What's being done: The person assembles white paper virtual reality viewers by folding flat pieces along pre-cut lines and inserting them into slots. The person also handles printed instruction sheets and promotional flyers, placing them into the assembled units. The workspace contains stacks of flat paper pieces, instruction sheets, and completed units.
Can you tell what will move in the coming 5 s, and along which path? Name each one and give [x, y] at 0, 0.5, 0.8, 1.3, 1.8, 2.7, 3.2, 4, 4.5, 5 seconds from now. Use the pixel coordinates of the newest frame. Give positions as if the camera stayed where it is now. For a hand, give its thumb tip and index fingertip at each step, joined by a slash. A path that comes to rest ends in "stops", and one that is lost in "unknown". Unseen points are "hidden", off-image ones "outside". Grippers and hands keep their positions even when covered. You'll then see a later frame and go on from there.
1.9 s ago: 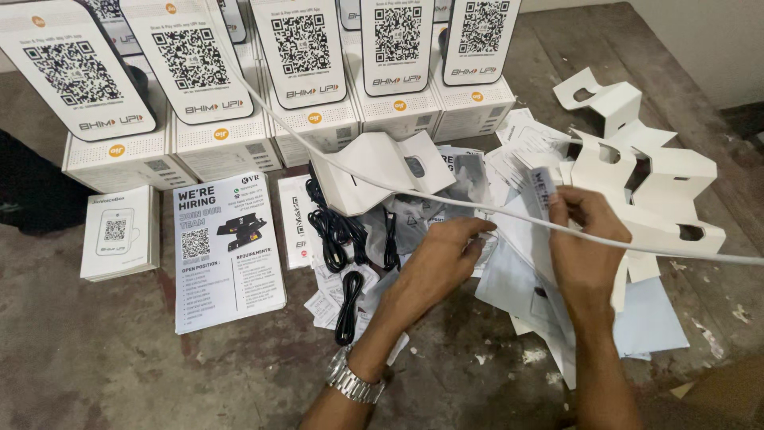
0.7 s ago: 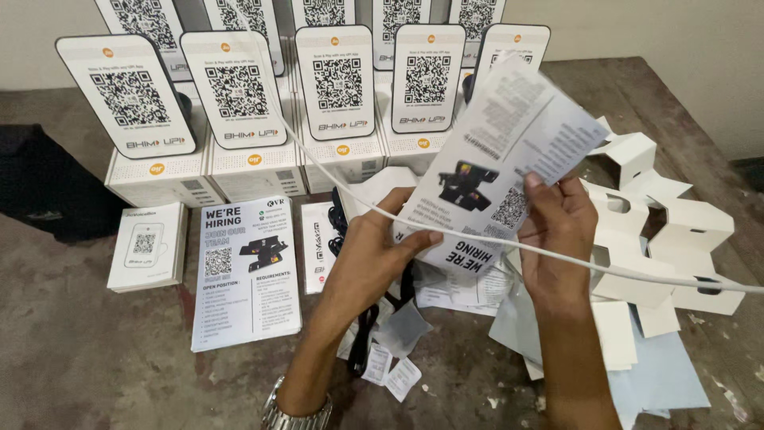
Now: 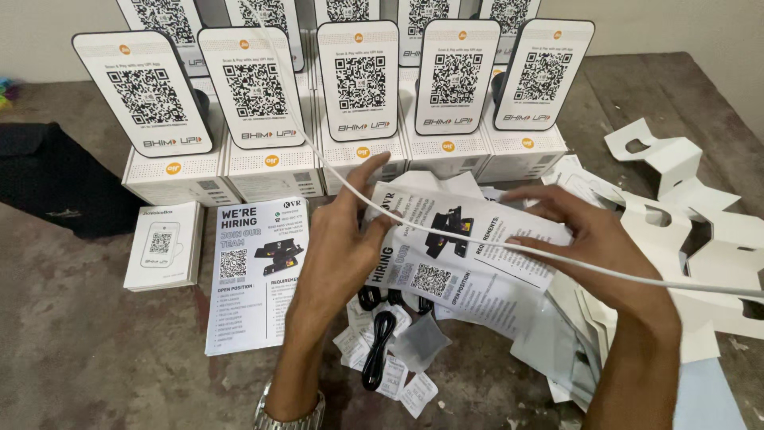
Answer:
bunch of hiring flyers: [466, 254] [444, 205] [442, 214] [468, 200] [460, 204] [439, 166] [454, 179] [379, 271] [295, 259] [281, 265]
left hand: [393, 215]/[383, 151] [398, 194]/[404, 179] [408, 195]/[410, 186] [422, 201]/[421, 182] [401, 188]/[412, 185] [371, 181]/[357, 164] [387, 193]/[370, 171] [280, 207]/[269, 171] [213, 278]/[211, 246] [228, 288]/[213, 250]
right hand: [510, 249]/[512, 206] [502, 228]/[503, 197] [479, 213]/[481, 185] [511, 192]/[510, 169] [499, 192]/[507, 159] [502, 193]/[521, 154] [522, 182]/[541, 147] [461, 316]/[454, 269] [336, 308]/[343, 277] [318, 313]/[331, 268]

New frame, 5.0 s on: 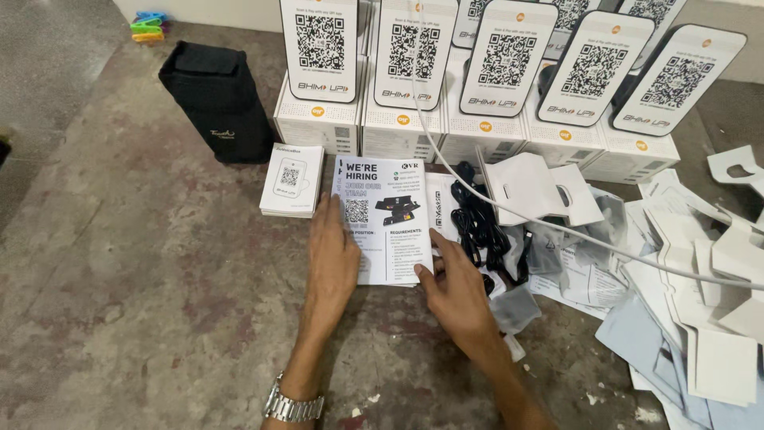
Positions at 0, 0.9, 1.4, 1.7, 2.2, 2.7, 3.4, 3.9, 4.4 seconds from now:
stack of white folded cardboard inserts: [541, 190] [541, 190] [541, 190] [541, 190] [541, 190] [581, 200] [606, 251] [599, 251] [598, 247]
left hand: [342, 230]/[333, 195] [341, 231]/[332, 194] [349, 234]/[333, 196] [357, 249]/[358, 191] [477, 212]/[465, 177] [550, 201]/[529, 162] [568, 217]/[563, 210] [559, 224]/[556, 227] [559, 216]/[554, 209]
right hand: [419, 267]/[434, 231] [389, 290]/[419, 230] [392, 291]/[423, 235] [400, 291]/[426, 239] [554, 262]/[558, 237] [582, 234]/[590, 196] [618, 245]/[614, 235] [610, 246]/[603, 241] [617, 244]/[610, 234]

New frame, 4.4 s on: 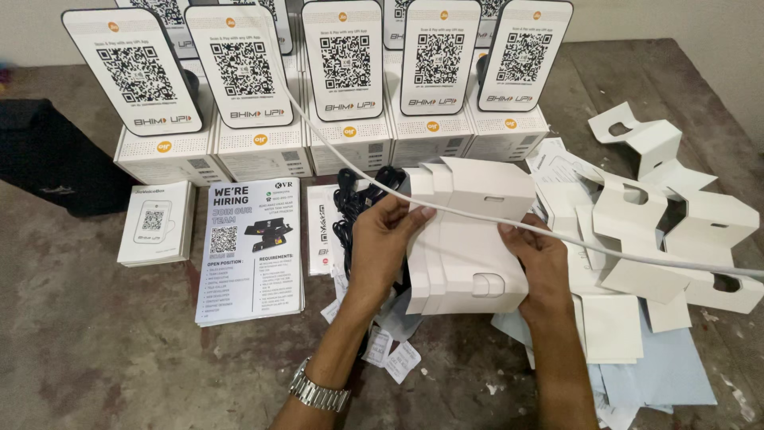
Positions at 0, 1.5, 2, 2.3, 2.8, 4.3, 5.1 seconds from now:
stack of white folded cardboard inserts: [469, 236] [412, 225] [399, 203] [422, 201] [425, 216] [413, 226] [320, 274]
left hand: [430, 210]/[430, 202] [388, 187]/[404, 195] [359, 181]/[370, 171] [366, 180]/[357, 164] [415, 214]/[381, 176] [397, 231]/[385, 205] [261, 249]/[289, 244]
right hand: [504, 224]/[501, 214] [453, 252]/[462, 202] [410, 282]/[460, 198] [433, 278]/[480, 195] [437, 291]/[483, 207] [427, 291]/[443, 217] [362, 347]/[360, 266]

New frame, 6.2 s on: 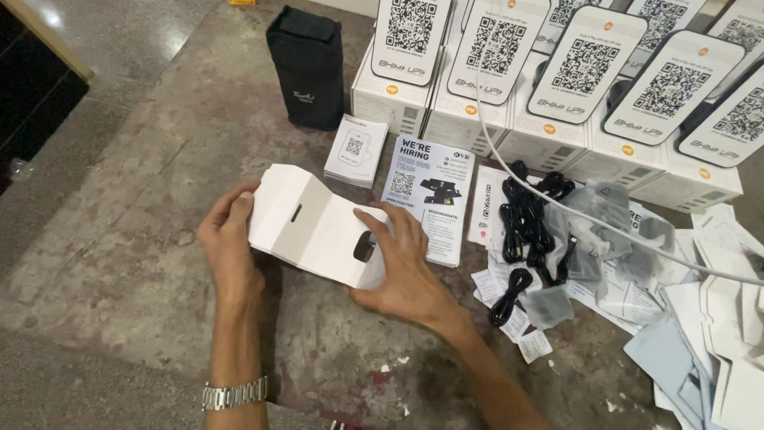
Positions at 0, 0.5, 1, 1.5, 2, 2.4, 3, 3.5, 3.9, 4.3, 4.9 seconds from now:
stack of white folded cardboard inserts: [320, 227] [305, 229] [303, 210] [307, 210] [298, 204] [293, 211] stops
white folded cardboard insert: outside outside outside outside outside outside outside outside outside outside [734, 296]
left hand: [247, 197]/[258, 186] [267, 207]/[248, 191] [253, 223]/[245, 185] [258, 234]/[257, 197] [243, 223]/[248, 192] [262, 210]/[265, 189] [585, 258]/[585, 248] [687, 315]/[698, 297] [709, 353]/[721, 337] [732, 339]/[732, 328] [706, 291]/[691, 282]
right hand: [356, 294]/[363, 212] [338, 289]/[343, 205] [333, 270]/[344, 185] [337, 273]/[345, 192] [326, 263]/[337, 188] [369, 235]/[373, 197] [622, 287]/[615, 267] [742, 341]/[757, 321] outside outside outside

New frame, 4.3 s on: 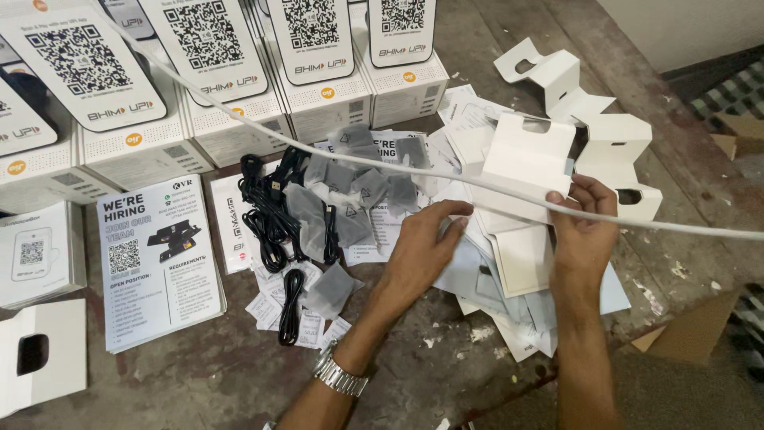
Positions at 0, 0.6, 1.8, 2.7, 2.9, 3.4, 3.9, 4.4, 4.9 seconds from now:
white folded cardboard insert: [525, 167] [460, 175] [304, 214] [363, 212] [388, 218] [333, 255] [253, 305] [87, 314] [12, 345]
left hand: [463, 221]/[465, 207] [425, 192]/[425, 184] [248, 190]/[259, 173] [325, 241]/[323, 193] [333, 263]/[338, 206] [257, 246]/[273, 219] [140, 289]/[170, 247] outside outside
right hand: [549, 196]/[572, 178] [508, 230]/[508, 213] [316, 198]/[309, 192] [412, 193]/[413, 177] [438, 200]/[442, 183] [399, 259]/[420, 186] [294, 404]/[246, 304] [108, 423]/[41, 331] [22, 416]/outside

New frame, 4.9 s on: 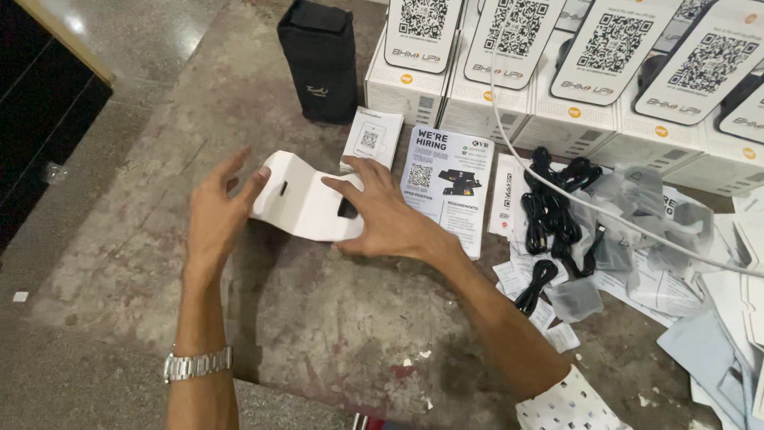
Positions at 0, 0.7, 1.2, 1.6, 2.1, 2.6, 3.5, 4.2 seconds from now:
white folded cardboard insert: outside outside outside outside outside outside outside [691, 237]
left hand: [266, 171]/[244, 149] [275, 182]/[264, 161] [369, 182]/[352, 150] [613, 255]/[622, 228] outside outside outside [700, 219]/[675, 215]
right hand: [339, 253]/[327, 177] [350, 255]/[363, 175] [400, 255]/[411, 203] [604, 285]/[612, 260] outside outside outside [695, 321]/[723, 270]

